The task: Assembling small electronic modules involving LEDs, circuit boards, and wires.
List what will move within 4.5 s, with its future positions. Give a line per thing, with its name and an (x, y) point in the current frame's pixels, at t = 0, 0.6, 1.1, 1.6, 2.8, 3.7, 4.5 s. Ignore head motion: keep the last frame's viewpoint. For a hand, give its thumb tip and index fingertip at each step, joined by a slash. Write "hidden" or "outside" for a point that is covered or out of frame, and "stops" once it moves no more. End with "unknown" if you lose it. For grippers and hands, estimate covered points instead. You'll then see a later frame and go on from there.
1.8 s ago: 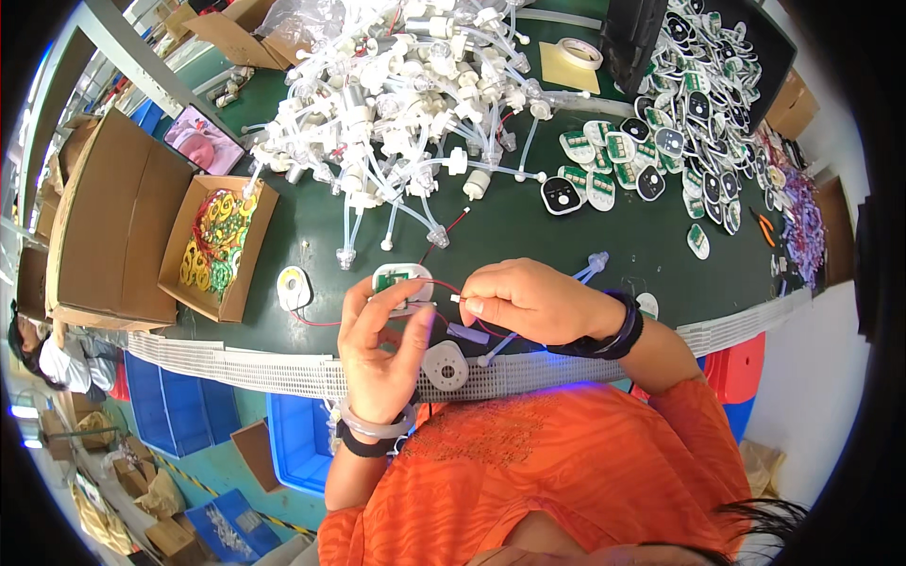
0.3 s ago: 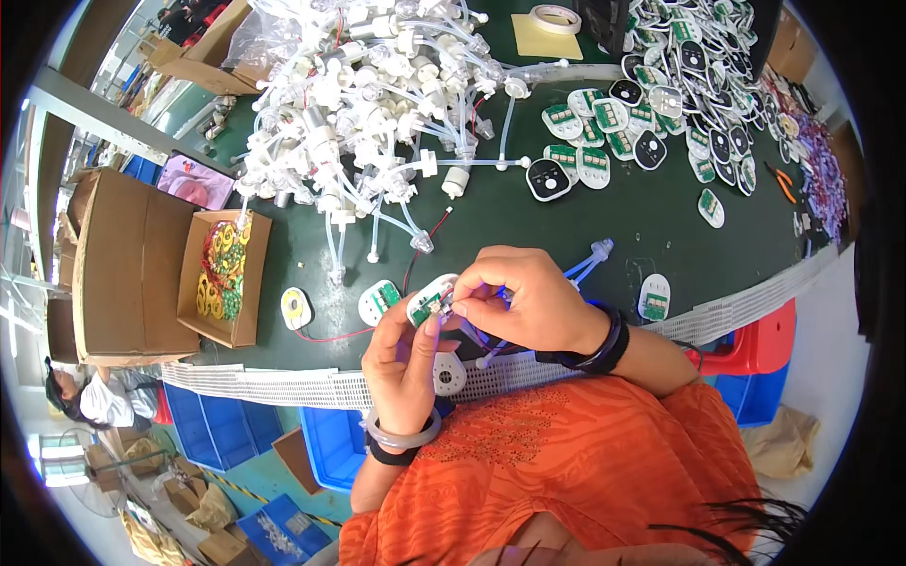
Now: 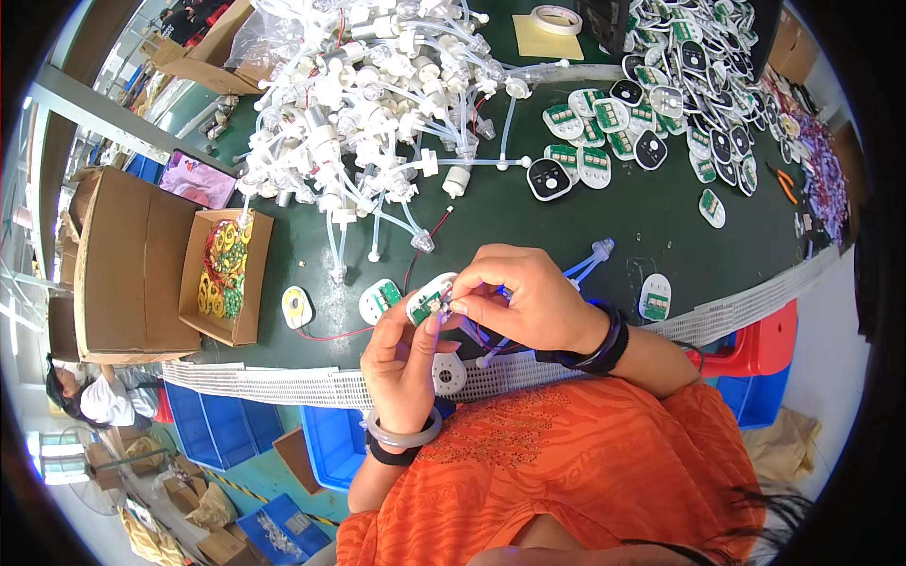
white oval circuit board wired to pump, battery and LED disc: (432, 301) (433, 294) (431, 295) (435, 297) (442, 285) (435, 266) (394, 276)
left hand: (434, 319)/(427, 292) (440, 313)/(434, 285) (435, 315)/(435, 288) (438, 315)/(438, 290) (436, 304)/(432, 273) (428, 287)/(427, 259) (381, 308)/(372, 273)
right hand: (463, 304)/(462, 297) (461, 302)/(465, 293) (464, 305)/(465, 293) (468, 303)/(468, 293) (496, 284)/(496, 272) (543, 280)/(537, 275) (530, 302)/(526, 292)

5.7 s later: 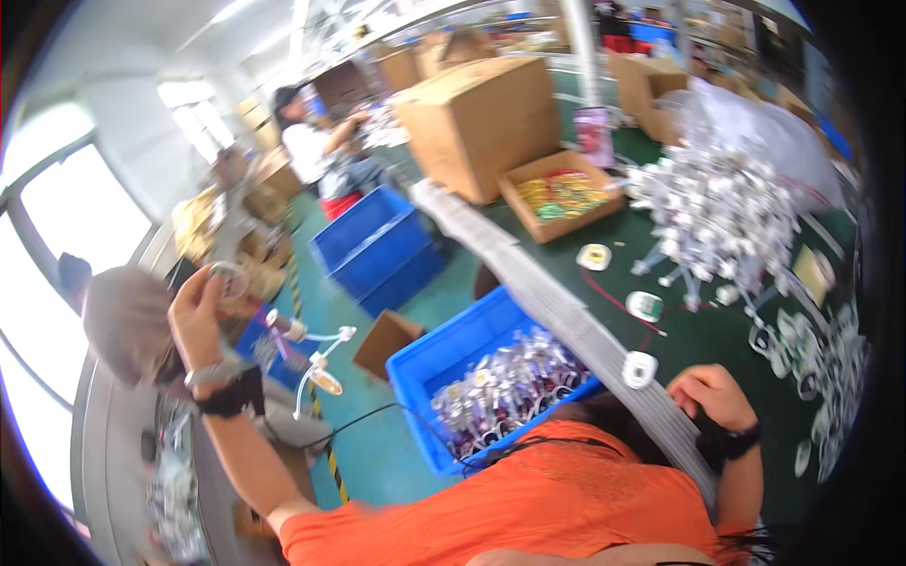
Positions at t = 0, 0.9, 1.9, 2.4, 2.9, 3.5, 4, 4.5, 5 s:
white oval circuit board wired to pump, battery and LED disc: (234, 289) (185, 412) (173, 456) (175, 458) (174, 460) (172, 454) (172, 455) hidden hidden
left hand: (213, 282)/(211, 271) (176, 403)/(174, 400) (166, 445)/(163, 448) (170, 451)/(166, 453) (171, 451)/(167, 454) (168, 446)/(165, 449) (203, 398)/(194, 399) (274, 317)/(267, 312) (258, 295)/(256, 286)
right hand: (681, 381)/(671, 395) (715, 342)/(707, 355) (724, 337)/(716, 347) (722, 339)/(715, 348) unknown

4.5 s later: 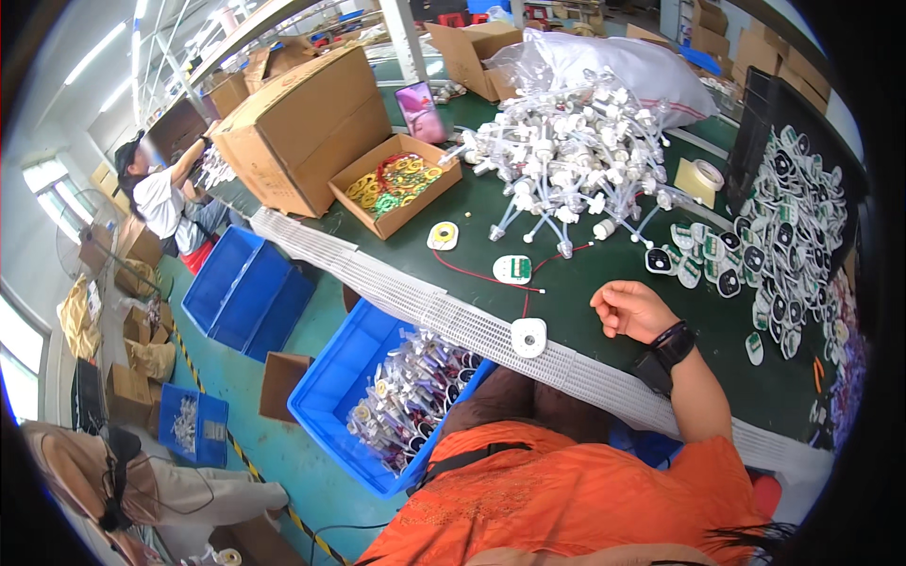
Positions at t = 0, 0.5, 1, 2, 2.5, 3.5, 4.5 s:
small pump motor with clear tubes and red wire: hidden hidden hidden hidden (580, 200) (587, 296) (556, 316)
left hand: (168, 398)/(162, 395) (144, 382)/(139, 372) (140, 367)/(134, 349) (551, 218)/(556, 193) (567, 254)/(563, 241) (554, 295)/(586, 277) (520, 305)/(540, 291)
right hand: (608, 290)/(597, 304) (604, 294)/(592, 308) (599, 288)/(586, 300) (594, 312)/(580, 326) (614, 240)/(601, 245) (661, 338)/(663, 324) (646, 296)/(653, 263)

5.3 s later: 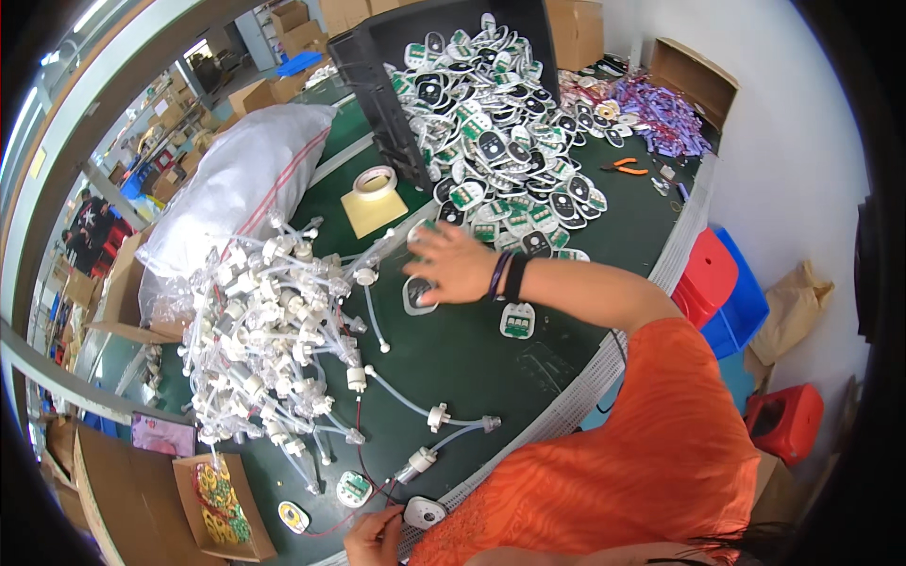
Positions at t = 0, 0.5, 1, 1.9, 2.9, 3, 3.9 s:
small pump motor with clear tubes and red wire: hidden hidden hidden hidden (288, 423) (293, 425) (352, 470)
loose bunch of oval circuit board plates: (467, 241) (487, 244) stops
white LED disc with red wire: (423, 512) (426, 500) (441, 469) stops
left hand: (394, 519)/(392, 509) (419, 513)/(408, 489) (396, 472)/(401, 446) (417, 447)/(411, 445) (296, 422)/(276, 420) (297, 429)/(275, 424) (365, 468)/(347, 444)
right hand: (427, 301)/(412, 268) (464, 259)/(459, 230) (425, 467)/(395, 450) (432, 431)/(428, 429) (439, 424)/(439, 421) (438, 423)/(439, 419) (418, 391)/(422, 393)

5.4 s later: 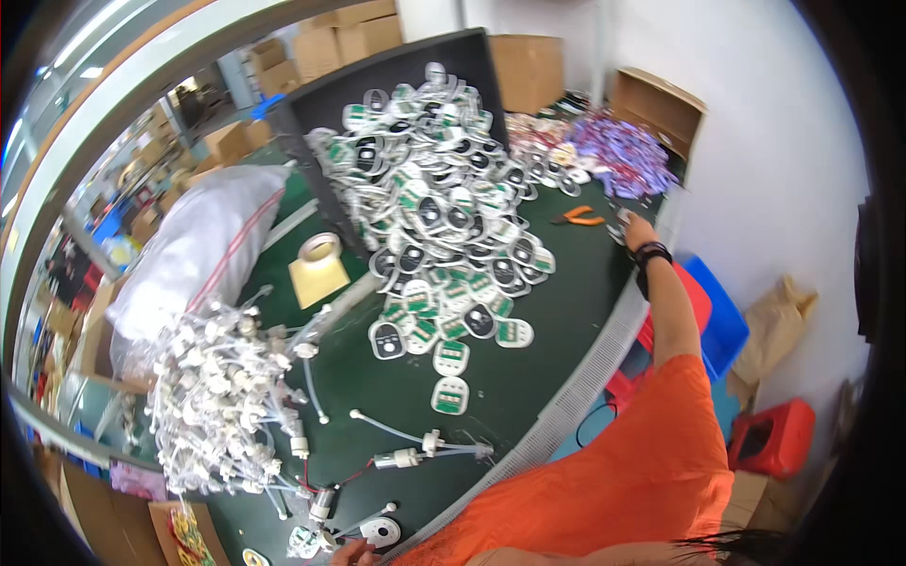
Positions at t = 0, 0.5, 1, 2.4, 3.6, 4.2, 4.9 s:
white oval plate with green circuit board: hidden hidden hidden (353, 545) (365, 529) (345, 518) (343, 516)
left hand: (361, 545)/(355, 532) (374, 552)/(367, 539) (381, 552)/(374, 539) (331, 537)/(355, 517) (371, 525)/(367, 519) (355, 525)/(332, 503) (347, 526)/(337, 509)
right hand: (626, 225)/(626, 216) (610, 222)/(618, 216) (583, 182)/(584, 190) (356, 544)/(344, 534) (379, 508)/(370, 496) (361, 509)/(361, 504) (356, 507)/(351, 501)

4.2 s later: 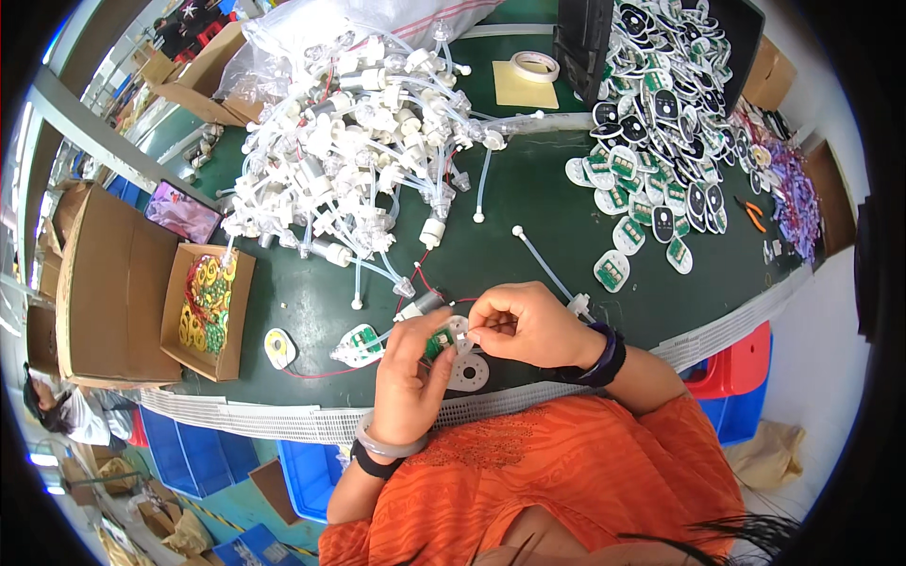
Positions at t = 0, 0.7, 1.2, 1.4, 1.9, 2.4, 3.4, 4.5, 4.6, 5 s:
white oval plate with green circuit board: (447, 340) (448, 335) (447, 335) (444, 335) (442, 332) (440, 331) (439, 327) stops
left hand: (450, 352)/(446, 314) (442, 349)/(439, 324) (433, 346)/(432, 325) stops
right hand: (475, 338)/(478, 332) (473, 332)/(473, 323) (483, 311)/(478, 307) (499, 272)/(492, 276) (474, 347)/(476, 340) (471, 343)/(471, 336) (468, 335)/(469, 331) (464, 327)/(465, 326) stops

